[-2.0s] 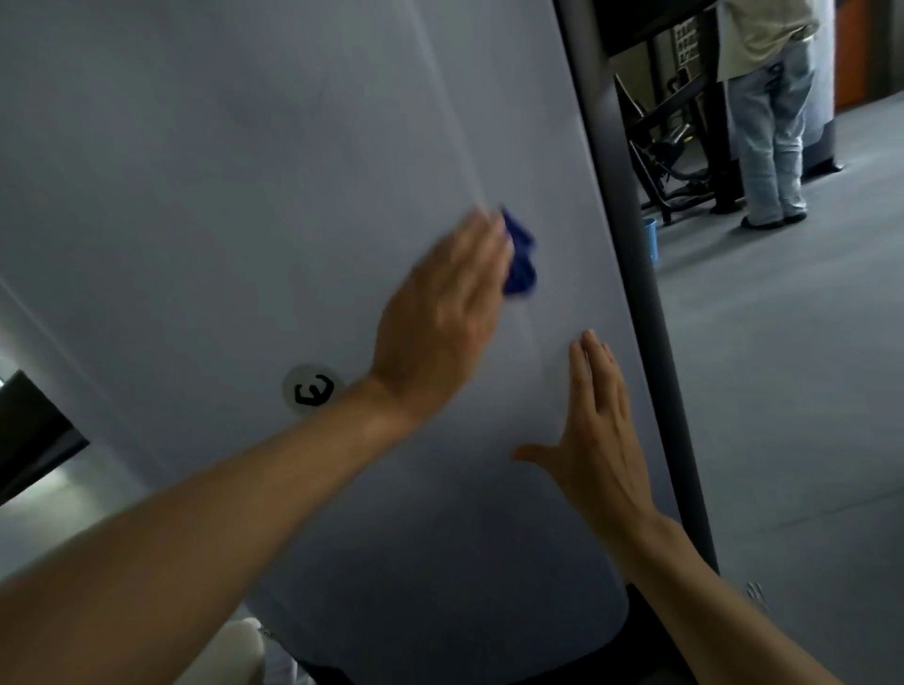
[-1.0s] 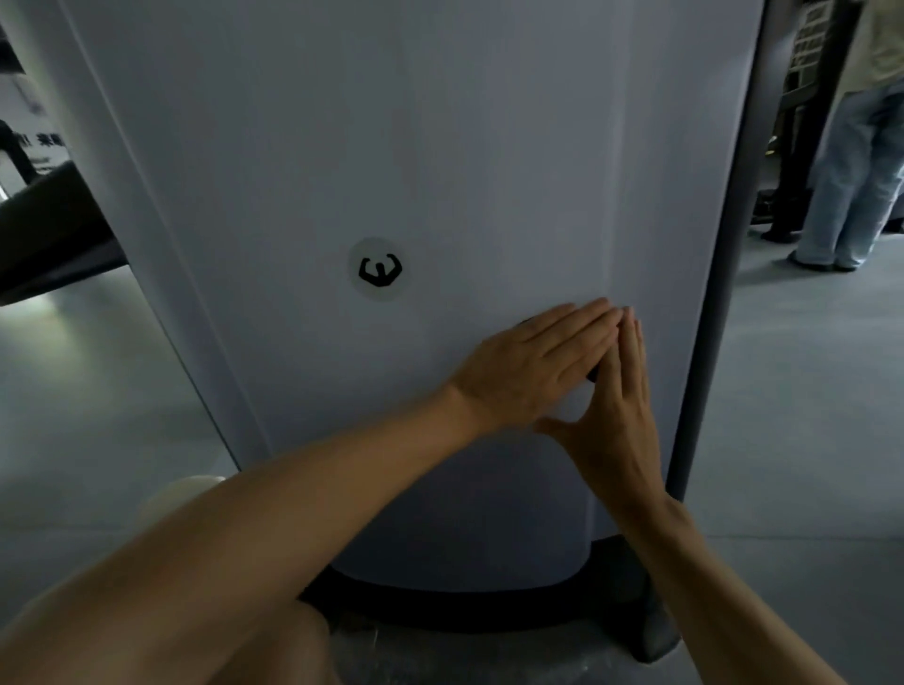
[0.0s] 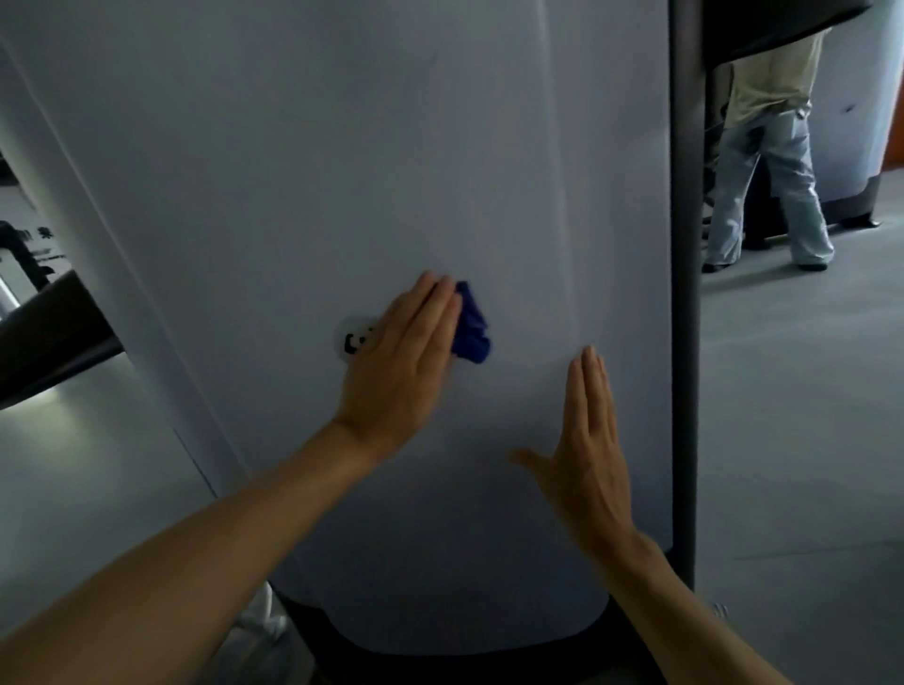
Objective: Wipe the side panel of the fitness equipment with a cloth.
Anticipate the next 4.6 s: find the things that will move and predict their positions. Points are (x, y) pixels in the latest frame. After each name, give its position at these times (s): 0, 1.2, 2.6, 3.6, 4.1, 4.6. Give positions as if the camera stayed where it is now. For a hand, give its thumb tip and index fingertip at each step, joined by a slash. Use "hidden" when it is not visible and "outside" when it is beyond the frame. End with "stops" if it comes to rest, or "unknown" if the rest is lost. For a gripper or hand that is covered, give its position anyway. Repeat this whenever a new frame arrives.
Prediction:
blue cloth: (465, 323) (613, 168) (675, 342) (647, 346) (621, 319) (560, 319)
left hand: (442, 338)/(439, 288) (584, 180)/(604, 145) (644, 332)/(673, 299) (496, 364)/(531, 303) (479, 335)/(484, 263) (475, 337)/(476, 263)
right hand: (513, 452)/(584, 361) (559, 428)/(642, 350) (626, 423)/(701, 358) (638, 355)/(670, 324) (611, 336)/(636, 295) (553, 343)/(561, 300)

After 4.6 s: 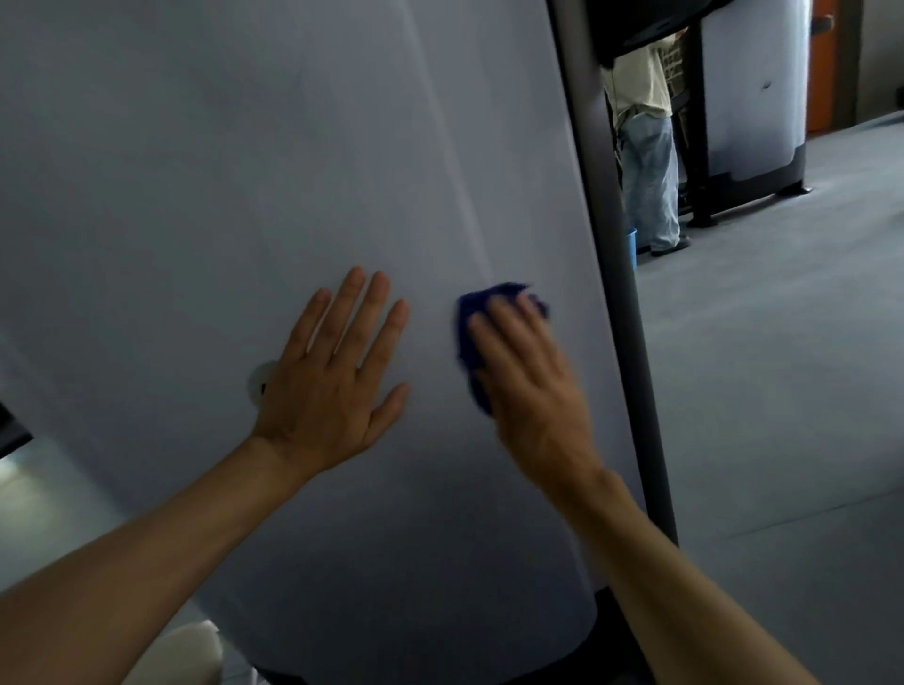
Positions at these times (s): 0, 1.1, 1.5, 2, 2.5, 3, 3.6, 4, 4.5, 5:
blue cloth: (490, 335) (483, 244) (314, 197) (224, 335) (212, 444) (140, 485) (112, 522) (114, 540) (102, 485) (173, 577)
left hand: (404, 366)/(390, 289) (389, 385)/(373, 306) (328, 417)/(277, 354) (237, 510)/(164, 449) (148, 617)/(112, 533) (129, 642)/(93, 574) (106, 553)/(95, 522) (115, 546)/(97, 524) (141, 494)/(103, 486) (207, 574)/(158, 586)
right hand: (487, 361)/(488, 315) (478, 265)/(484, 203) (311, 241)/(305, 171) (264, 364)/(196, 328) (273, 456)/(191, 440) (201, 484)/(128, 479) (160, 501)/(92, 473) (157, 560)/(105, 513) (147, 499)/(118, 460) (171, 508)/(129, 485)

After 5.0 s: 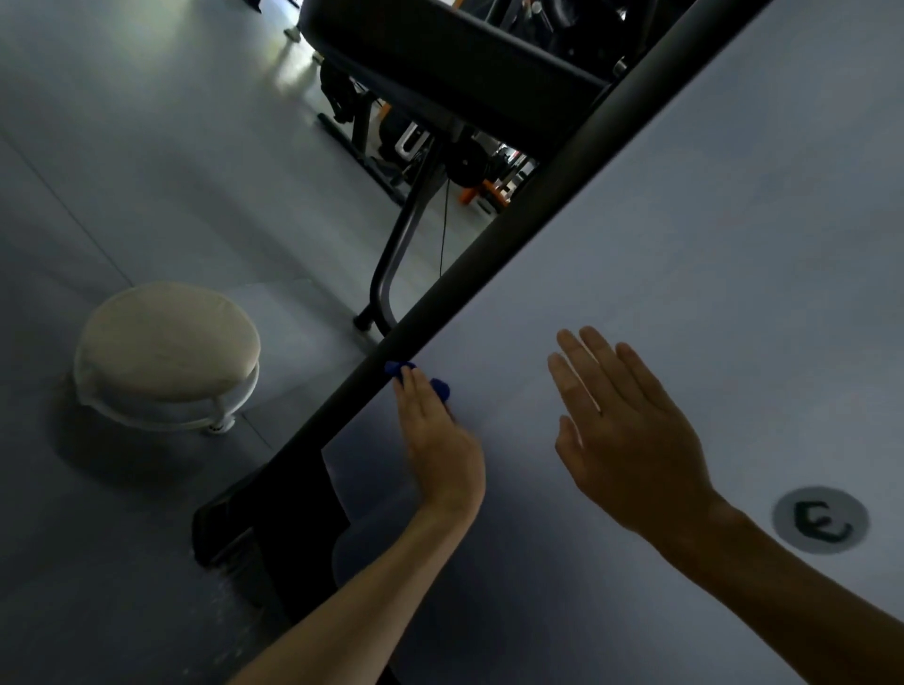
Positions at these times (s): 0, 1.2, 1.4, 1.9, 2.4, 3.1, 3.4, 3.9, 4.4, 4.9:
blue cloth: (422, 381) (460, 465) (537, 391) (480, 472) (535, 508) (537, 526) (431, 439) (489, 492) (551, 463) (550, 376)
left hand: (441, 414)/(408, 372) (467, 487)/(443, 439) (544, 436)/(528, 373) (491, 524)/(482, 454) (547, 573)/(543, 501) (515, 564)/(541, 519) (432, 466)/(429, 410) (501, 542)/(491, 481) (555, 513)/(574, 454) (549, 399)/(560, 343)
right hand: (571, 406)/(570, 347) (639, 460)/(652, 395) (698, 444)/(694, 375) (664, 482)/(673, 415) (727, 515)/(710, 446) (636, 523)/(618, 460) (563, 465)/(544, 419) (568, 463)/(547, 414) (619, 448)/(624, 386) (674, 469)/(671, 405)

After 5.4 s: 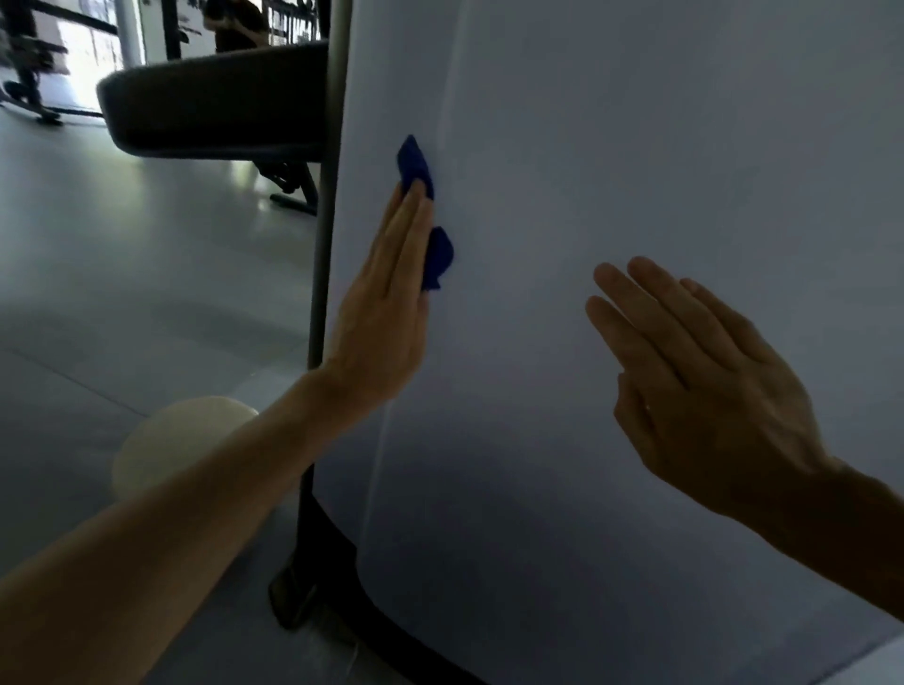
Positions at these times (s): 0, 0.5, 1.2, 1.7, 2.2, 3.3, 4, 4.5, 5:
blue cloth: (425, 219) (532, 443) (562, 441) (559, 359) (574, 362) (534, 398) (481, 531) (572, 415) (587, 442)
left hand: (416, 270)/(404, 202) (518, 461)/(567, 419) (521, 476)/(571, 444) (577, 379)/(566, 319) (573, 367)/(583, 323) (508, 409)/(570, 384) (463, 540)/(507, 549) (563, 427)/(604, 400) (564, 447)/(624, 438)
right hand: (634, 360)/(609, 290) (692, 480)/(655, 408) (797, 593)/(726, 492) (740, 445)/(737, 363) (731, 461)/(743, 389) (690, 476)/(682, 406) (628, 528)/(606, 456) (701, 491)/(712, 406) (719, 532)/(719, 441)

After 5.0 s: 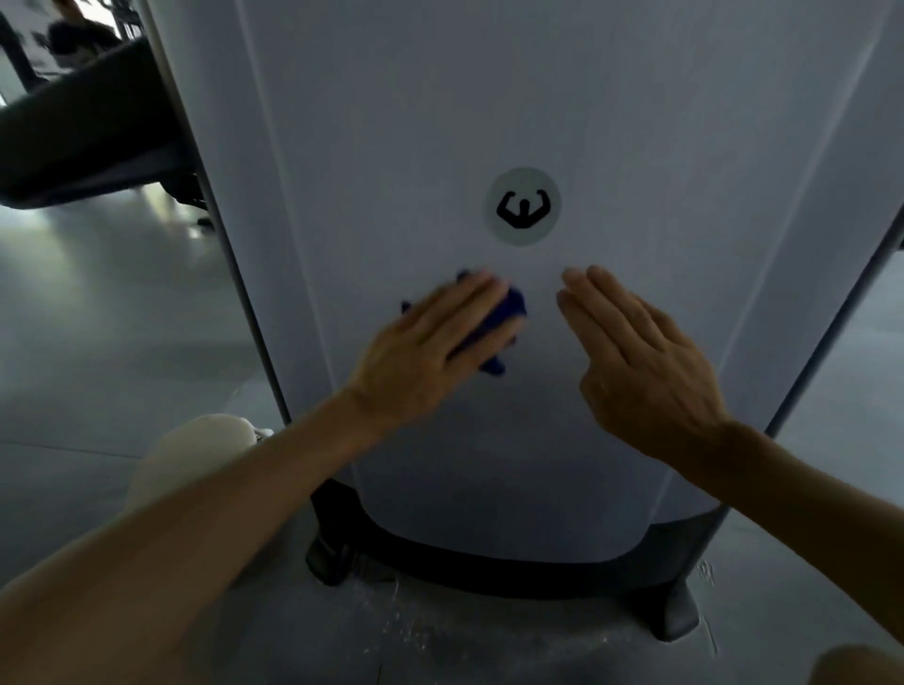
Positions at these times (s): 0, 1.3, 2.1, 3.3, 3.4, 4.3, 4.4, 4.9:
blue cloth: (480, 318) (554, 449) (562, 420) (571, 362) (549, 353) (566, 360) (568, 263) (596, 443)
left hand: (467, 330)/(504, 303) (540, 469)/(576, 456) (582, 447)/(572, 397) (570, 383)/(595, 345) (536, 373)/(571, 339) (541, 376)/(584, 349) (547, 281)/(576, 237) (567, 456)/(613, 437)
right hand: (603, 354)/(577, 279) (621, 417)/(593, 360) (628, 388)/(585, 331) (651, 373)/(640, 286) (673, 379)/(662, 292) (670, 415)/(686, 325) (672, 412)/(692, 323) (693, 425)/(703, 335)

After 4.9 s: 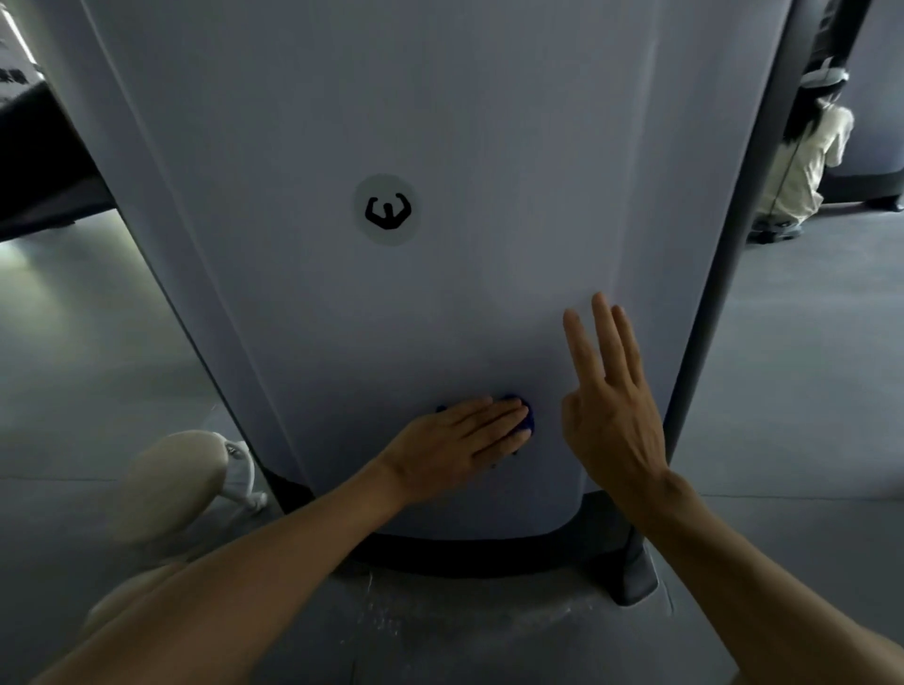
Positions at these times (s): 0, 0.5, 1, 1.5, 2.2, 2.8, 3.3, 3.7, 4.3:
blue cloth: (506, 421) (526, 392) (527, 224) (565, 326) (591, 322) (445, 295) (601, 255) (411, 319) (401, 345)
left hand: (481, 436)/(520, 414) (507, 410)/(541, 385) (514, 236)/(526, 187) (535, 337)/(576, 309) (569, 335)/(602, 305) (424, 305)/(437, 262) (597, 281)/(614, 234) (414, 331)/(390, 288) (405, 359)/(386, 317)
right hand: (586, 395)/(577, 312) (601, 403)/(602, 317) (626, 396)/(627, 313) (624, 416)/(618, 333) (625, 417)/(621, 334) (587, 396)/(606, 313) (606, 394)/(617, 306) (588, 397)/(607, 312) (590, 396)/(610, 316)

